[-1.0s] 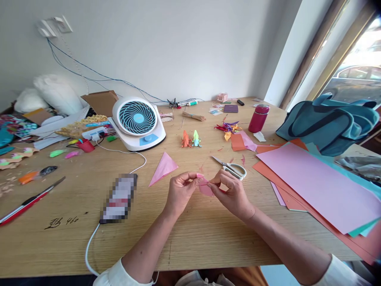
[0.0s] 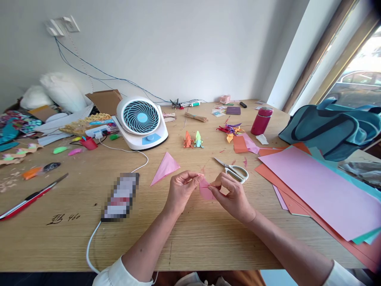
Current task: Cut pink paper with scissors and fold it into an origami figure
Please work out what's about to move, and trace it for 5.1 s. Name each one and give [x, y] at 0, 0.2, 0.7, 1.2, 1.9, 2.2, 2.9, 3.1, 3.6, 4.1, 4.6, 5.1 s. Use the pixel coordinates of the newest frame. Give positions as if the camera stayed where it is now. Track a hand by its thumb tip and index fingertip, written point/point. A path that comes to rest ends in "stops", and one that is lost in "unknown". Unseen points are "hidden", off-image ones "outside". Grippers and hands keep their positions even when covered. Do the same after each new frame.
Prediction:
folded pink paper triangle: [205, 188] [205, 189] [206, 189] [215, 183] [213, 182] [213, 182] [219, 183] [221, 179] [223, 179] [222, 181] [221, 185] [222, 187]
left hand: [203, 177]/[202, 177] [202, 175]/[202, 178] [210, 183]/[206, 185] [209, 182]/[211, 185] [213, 187]/[213, 185] [212, 185]/[210, 174] [213, 186]/[212, 187] [214, 186]/[214, 189] [214, 187]/[214, 191] [214, 187]/[214, 192] [216, 187]/[216, 191] [215, 188]/[214, 194]
right hand: [211, 186]/[214, 193] [211, 187]/[213, 193] [211, 185]/[215, 192] [218, 174]/[221, 181] [216, 176]/[218, 182] [216, 176]/[217, 181] [212, 182]/[213, 183] [209, 186]/[210, 187] [209, 188]/[212, 188] [212, 183]/[213, 186] [213, 183]/[214, 186] [217, 177]/[220, 183]

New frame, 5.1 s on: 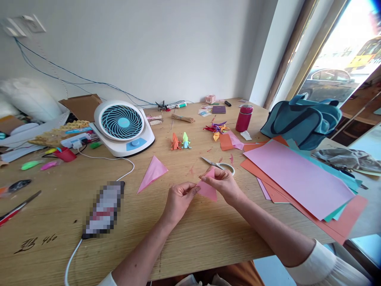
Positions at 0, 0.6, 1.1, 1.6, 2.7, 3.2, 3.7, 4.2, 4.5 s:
folded pink paper triangle: [208, 186] [204, 181] [196, 179] [196, 178] [197, 180] [197, 180] [197, 182] [195, 184] [195, 185]
left hand: [202, 188]/[201, 194] [197, 183]/[198, 186] [194, 182]/[196, 181] [192, 181]/[193, 182] [192, 181]/[190, 187] [192, 181]/[189, 187] [192, 182]/[192, 182] [192, 181]/[191, 187] [190, 180]/[188, 190]
right hand: [202, 177]/[206, 183] [215, 165]/[211, 167] [200, 183]/[210, 189] [202, 181]/[206, 185] [195, 188]/[194, 189] [195, 189]/[195, 189] [194, 191]/[195, 192] [193, 193]/[193, 194] [193, 194]/[194, 196]

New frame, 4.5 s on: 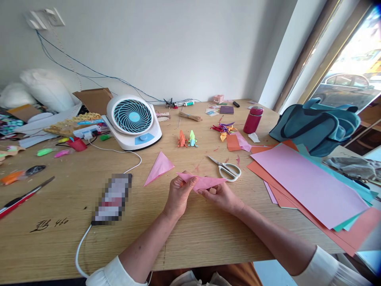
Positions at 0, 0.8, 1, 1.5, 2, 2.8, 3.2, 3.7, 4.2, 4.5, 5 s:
folded pink paper triangle: [202, 182] [202, 180] [205, 173] [205, 172] [196, 170] [204, 175] [201, 180] [204, 197] [209, 201] [211, 192] [209, 173]
left hand: [198, 177]/[195, 187] [197, 175]/[196, 179] [202, 178]/[198, 182] [203, 180]/[199, 184] [195, 177]/[195, 181] [200, 179]/[202, 172] [190, 179]/[198, 169] [191, 188]/[200, 184] [194, 190]/[203, 188] [195, 178]/[201, 179] [196, 176]/[196, 176]
right hand: [199, 190]/[200, 193] [198, 190]/[201, 189] [200, 185]/[201, 184] [201, 186]/[199, 184] [212, 170]/[209, 172] [205, 178]/[206, 179] [208, 177]/[207, 175] [209, 182]/[205, 179] [206, 190]/[202, 186] [209, 181]/[207, 179] [216, 167]/[207, 177]

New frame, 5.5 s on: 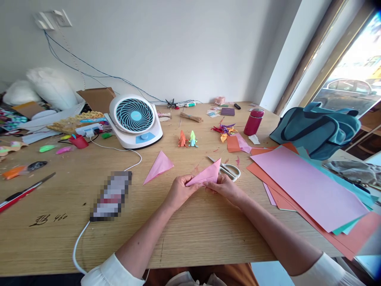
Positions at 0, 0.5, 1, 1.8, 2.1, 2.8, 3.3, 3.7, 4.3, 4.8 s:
folded pink paper triangle: [207, 175] [205, 178] [207, 186] [205, 171] [208, 173] [205, 169] [204, 175] [205, 184] [205, 195] [206, 197]
left hand: [203, 183]/[199, 187] [205, 187]/[202, 190] [205, 194]/[200, 198] [199, 180]/[196, 186] [201, 181]/[198, 187] [194, 176]/[193, 183] [192, 178]/[195, 176] [186, 181]/[192, 181] [186, 190]/[197, 192] [195, 192]/[200, 194]
right hand: [203, 185]/[207, 191] [207, 180]/[206, 186] [218, 165]/[217, 170] [205, 181]/[210, 186] [205, 185]/[212, 189] [209, 178]/[210, 177] [209, 180]/[211, 184] [208, 183]/[203, 174] [213, 184]/[199, 182] [211, 189]/[197, 185]

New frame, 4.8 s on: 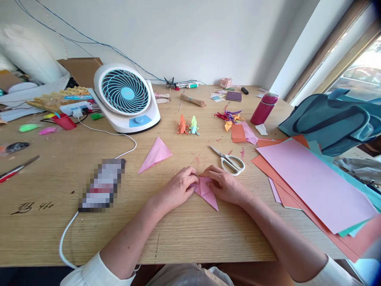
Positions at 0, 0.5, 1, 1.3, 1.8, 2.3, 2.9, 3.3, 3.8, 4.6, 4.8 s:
folded pink paper triangle: [206, 191] [206, 193] [207, 195] [207, 195] [208, 192] [206, 195] [206, 206] [206, 205] [207, 203] stops
left hand: [194, 186]/[200, 188] [187, 184]/[197, 188] [198, 188]/[201, 188] [207, 196]/[205, 189] [205, 190]/[200, 186] [206, 189]/[202, 186] [199, 193]/[199, 196] [193, 187]/[193, 190] [194, 185]/[191, 188] [193, 182]/[190, 186] [193, 181]/[189, 187]
right hand: [212, 183]/[197, 178] [203, 180]/[200, 181] [208, 189]/[204, 189] [208, 190]/[210, 191] [214, 182]/[217, 184] [211, 186]/[209, 183] [212, 202]/[215, 205] [211, 199]/[216, 205] [211, 193]/[219, 202] stops

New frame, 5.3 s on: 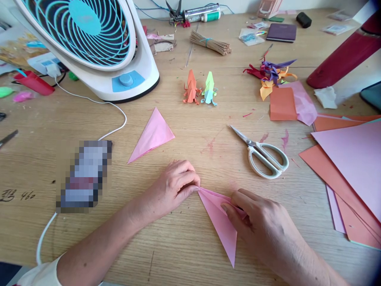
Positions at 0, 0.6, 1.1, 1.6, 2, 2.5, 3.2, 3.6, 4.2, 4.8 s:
folded pink paper triangle: [221, 218] [222, 218] [222, 218] [223, 219] [226, 225] [227, 230] [227, 228] [228, 220] [226, 221] [225, 223]
left hand: [201, 186]/[196, 190] [197, 183]/[195, 191] [195, 182]/[195, 188] [204, 193]/[197, 193] [203, 199]/[201, 197] [206, 208]/[205, 210] [216, 203]/[220, 199] [223, 206]/[220, 177] [221, 198]/[221, 196] [216, 212]/[204, 206]
right hand: [229, 203]/[242, 220] [229, 200]/[242, 218] [228, 201]/[236, 212] [229, 201]/[233, 206] [228, 205]/[233, 207] [230, 212]/[230, 202] [235, 213]/[242, 212] [237, 209]/[249, 213] [237, 210]/[241, 213] [237, 210]/[240, 214]

